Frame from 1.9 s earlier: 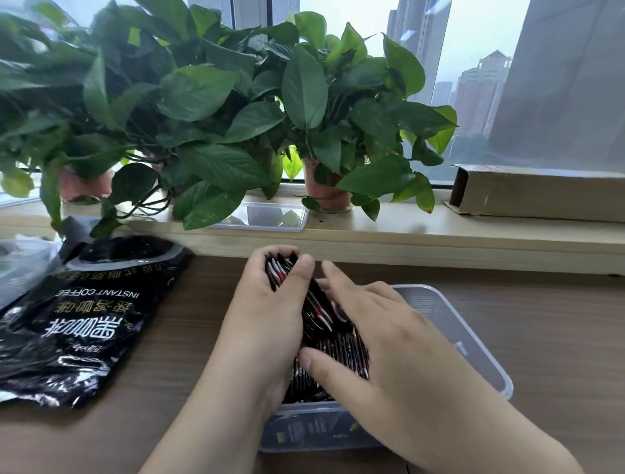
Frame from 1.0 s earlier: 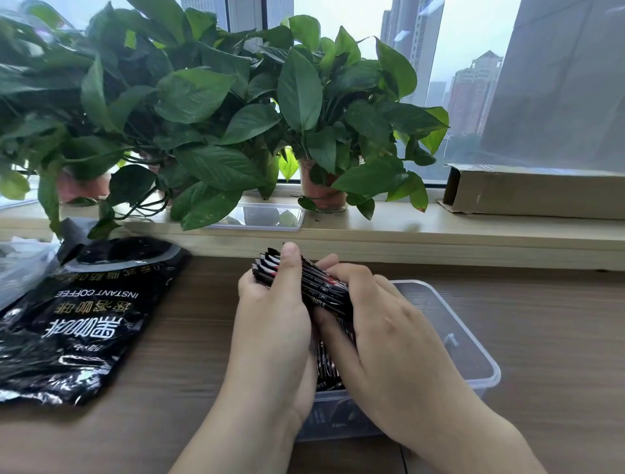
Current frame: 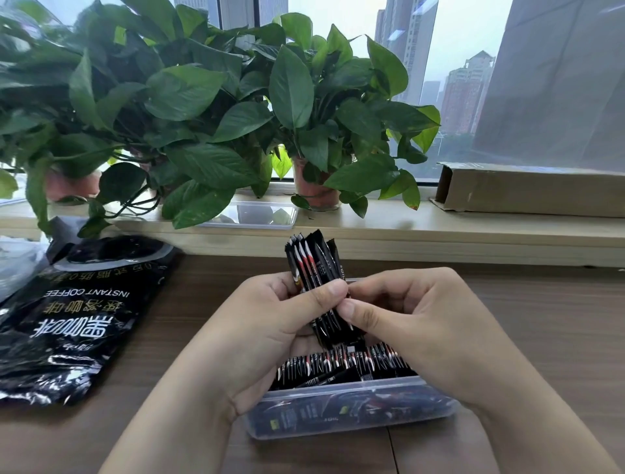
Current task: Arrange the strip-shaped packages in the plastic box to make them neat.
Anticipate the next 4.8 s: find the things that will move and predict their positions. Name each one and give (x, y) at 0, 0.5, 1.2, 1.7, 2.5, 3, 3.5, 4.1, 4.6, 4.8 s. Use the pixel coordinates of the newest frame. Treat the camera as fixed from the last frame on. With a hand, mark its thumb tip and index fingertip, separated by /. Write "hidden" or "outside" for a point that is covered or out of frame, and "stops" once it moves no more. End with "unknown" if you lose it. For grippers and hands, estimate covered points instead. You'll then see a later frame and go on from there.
bundle of black coffee sachets: (320, 285) (295, 266) (401, 324) (409, 335) (393, 311) (340, 269) (314, 302) (298, 266) (298, 271) (299, 274)
small bunch of black coffee sachets: hidden (454, 268) (468, 273) (462, 273) (452, 274) (424, 293) (419, 345) stops
left hand: (343, 292)/(355, 294) (333, 280)/(325, 277) (391, 325)/(401, 327) (408, 354)/(422, 345) (403, 335)/(412, 326) (379, 296)/(371, 289) (345, 313)/(338, 328) (320, 263)/(320, 288) (313, 263)/(306, 295) (313, 267)/(310, 294)
right hand: (340, 306)/(335, 298) (456, 273)/(458, 281) (473, 280)/(476, 293) (467, 277)/(467, 284) (459, 277)/(461, 290) (445, 298)/(454, 312) (405, 317)/(445, 326) (405, 309)/(391, 303) (400, 338)/(408, 334) (386, 331)/(423, 339)

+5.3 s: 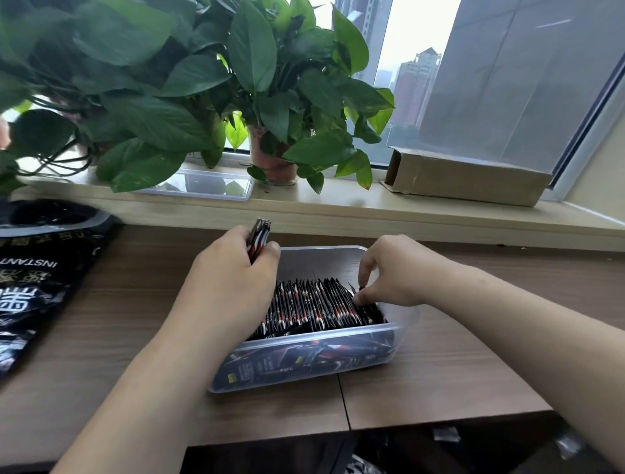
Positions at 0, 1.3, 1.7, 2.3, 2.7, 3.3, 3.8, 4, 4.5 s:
bundle of black coffee sachets: (258, 240) (254, 230) (264, 246) (292, 238) (297, 252) (286, 240) (325, 228) (340, 211) (329, 213)
pair of black coffee sachets: (285, 333) (285, 333) (285, 333) (285, 333) (285, 333) (285, 333) (285, 333) (285, 333) (284, 305)
left hand: (274, 234)/(268, 262) (271, 224)/(268, 255) (279, 195)/(303, 249) (290, 201)/(295, 231) (300, 223)/(290, 235) (287, 221)/(280, 228) (241, 204)/(245, 213) (297, 292)/(292, 290) (297, 354)/(295, 331)
right hand: (349, 298)/(361, 287) (342, 256)/(344, 244) (280, 304)/(281, 258) (312, 254)/(318, 270) (312, 267)/(318, 278) (307, 258)/(295, 244) (340, 247)/(331, 244) (350, 229)/(347, 230) (342, 228)/(338, 231)

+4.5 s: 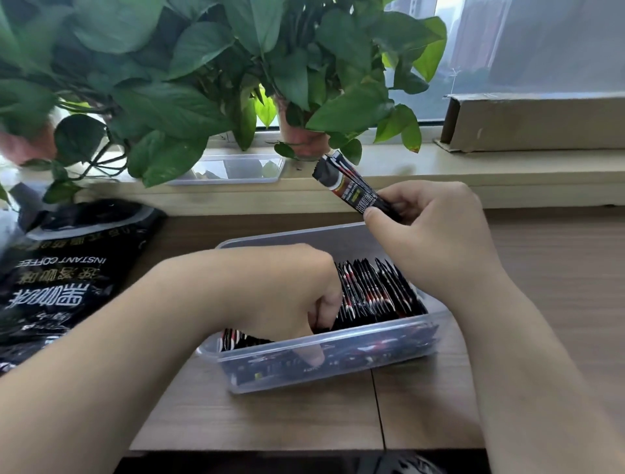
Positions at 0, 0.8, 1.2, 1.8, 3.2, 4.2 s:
bundle of black coffee sachets: (353, 190) (321, 180) (285, 213) (283, 231) (276, 230) (268, 237)
pair of black coffee sachets: (301, 299) (295, 248) (280, 242) hidden hidden hidden
left hand: (323, 355)/(322, 328) (287, 217)/(265, 215) (277, 221)/(263, 217) (281, 223)/(281, 204) (273, 186)/(241, 162) (270, 201)/(257, 195)
right hand: (371, 206)/(366, 211) (341, 208)/(334, 197) (309, 235)/(293, 198) (277, 243)/(279, 200) (273, 245)/(273, 203) (260, 269)/(263, 207)

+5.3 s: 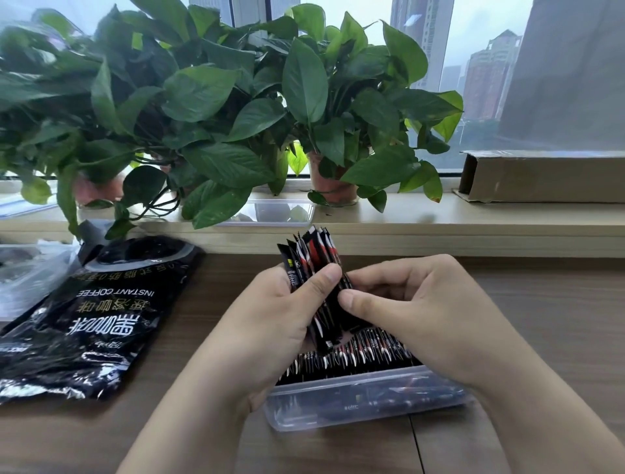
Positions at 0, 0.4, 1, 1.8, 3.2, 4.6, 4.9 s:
bundle of black coffee sachets: (317, 283) (236, 260) (232, 253) (290, 250) (256, 256) (225, 272) (231, 269)
few black and red coffee sachets: hidden (343, 273) (334, 400) hidden hidden hidden hidden
thin stack of black coffee sachets: hidden hidden hidden hidden (345, 271) (313, 372) (313, 377)
left hand: (336, 265)/(354, 286) (249, 243)/(268, 253) (246, 250)/(263, 260) (301, 263)/(300, 291) (277, 253)/(294, 258) (226, 241)/(235, 271) (246, 247)/(253, 275)
right hand: (338, 299)/(336, 288) (362, 293)/(350, 291) (335, 388)/(307, 388) (409, 336)/(383, 356) (356, 281)/(352, 290) (332, 383)/(328, 375) (330, 384)/(326, 376)

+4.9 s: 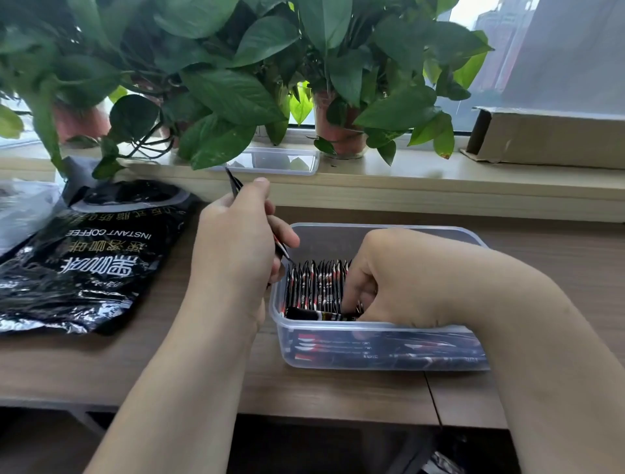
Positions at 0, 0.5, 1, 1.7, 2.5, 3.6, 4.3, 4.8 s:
bundle of black coffee sachets: (244, 200) (248, 197) (249, 197) (260, 192) (269, 189) stops
thin stack of black coffee sachets: (327, 316) (321, 317) (351, 286) (407, 318) (401, 306) (341, 337) (353, 335) hidden
left hand: (261, 178)/(269, 208) (266, 180)/(274, 208) (270, 180)/(276, 209) (282, 178)/(288, 208) (289, 180)/(296, 211) (293, 184)/(300, 215) (289, 187)/(296, 215) (292, 182)/(300, 210)
right hand: (345, 322)/(341, 314) (320, 317)/(328, 319) (328, 282)/(340, 282) (401, 320)/(396, 317) (391, 304)/(391, 303) (328, 308)/(309, 324) (340, 320)/(340, 322) (338, 302)/(353, 297)

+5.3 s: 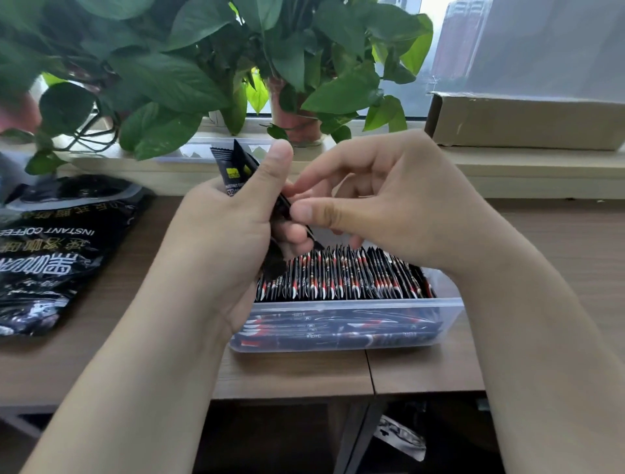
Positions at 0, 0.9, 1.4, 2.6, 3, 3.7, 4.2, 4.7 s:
bundle of black coffee sachets: (249, 191) (249, 184) (254, 190) (263, 195) (261, 163) (421, 240) (417, 269) (418, 273)
single black coffee sachet: hidden (369, 261) (365, 259) (400, 286) (422, 271) (422, 271) hidden hidden
left hand: (282, 138)/(298, 185) (272, 171)/(286, 205) (276, 179)/(289, 212) (284, 186)/(295, 219) (272, 153)/(298, 201) (247, 177)/(247, 184) (248, 220)/(261, 211) (252, 219)/(263, 214)
right hand: (301, 214)/(303, 195) (376, 263)/(384, 263) (377, 259)/(375, 258) (406, 258)/(400, 268) (395, 180)/(407, 198) (415, 228)/(420, 235) (402, 247)/(417, 249) (393, 261)/(411, 259)

